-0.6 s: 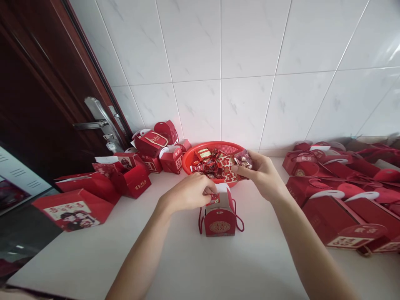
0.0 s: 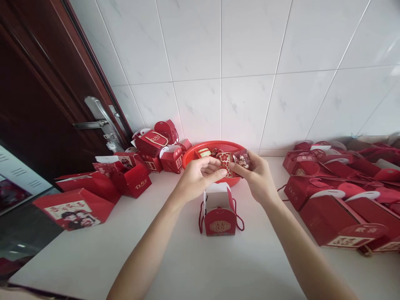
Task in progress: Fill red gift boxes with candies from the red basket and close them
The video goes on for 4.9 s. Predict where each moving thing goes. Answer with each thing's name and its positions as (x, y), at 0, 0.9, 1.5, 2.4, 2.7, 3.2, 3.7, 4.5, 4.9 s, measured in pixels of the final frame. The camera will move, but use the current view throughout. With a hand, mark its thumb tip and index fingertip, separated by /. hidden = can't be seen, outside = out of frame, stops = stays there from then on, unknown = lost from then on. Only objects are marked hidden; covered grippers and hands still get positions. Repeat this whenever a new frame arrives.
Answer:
red and cream patterned candy packet: (224, 163) (213, 183) (217, 204) hidden hidden hidden hidden hidden hidden
dark red candy packet: (242, 160) (231, 173) (239, 176) (237, 162) (247, 158) (232, 164) (225, 166) (218, 161) (215, 191)
red and white packet with black character: hidden hidden hidden (223, 162) (219, 157) (216, 156) (213, 158) (205, 156) (191, 152)
left hand: (227, 172)/(224, 168) (211, 187)/(205, 196) (210, 203)/(205, 210) (228, 169)/(225, 155) (219, 165)/(214, 148) (216, 163)/(214, 152) (213, 162)/(218, 162) (212, 157)/(210, 170) (195, 154)/(201, 154)
right hand: (227, 162)/(233, 162) (216, 179)/(221, 174) (225, 186)/(231, 184) (229, 160)/(226, 156) (233, 159)/(239, 161) (231, 158)/(230, 165) (220, 174)/(224, 157) (222, 167)/(233, 176) (223, 188)/(227, 188)

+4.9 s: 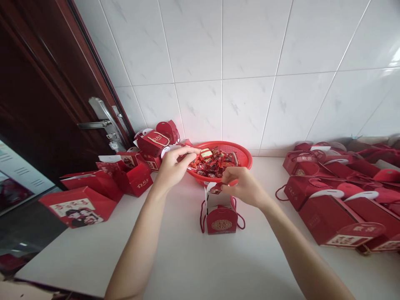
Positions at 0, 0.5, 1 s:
red and white packet with black character: (193, 151) (213, 165) (225, 167)
left hand: (197, 154)/(203, 153) (215, 170)/(213, 147) (221, 170)/(222, 158)
right hand: (224, 186)/(228, 187) (224, 168)/(222, 168) (230, 166)/(232, 161)

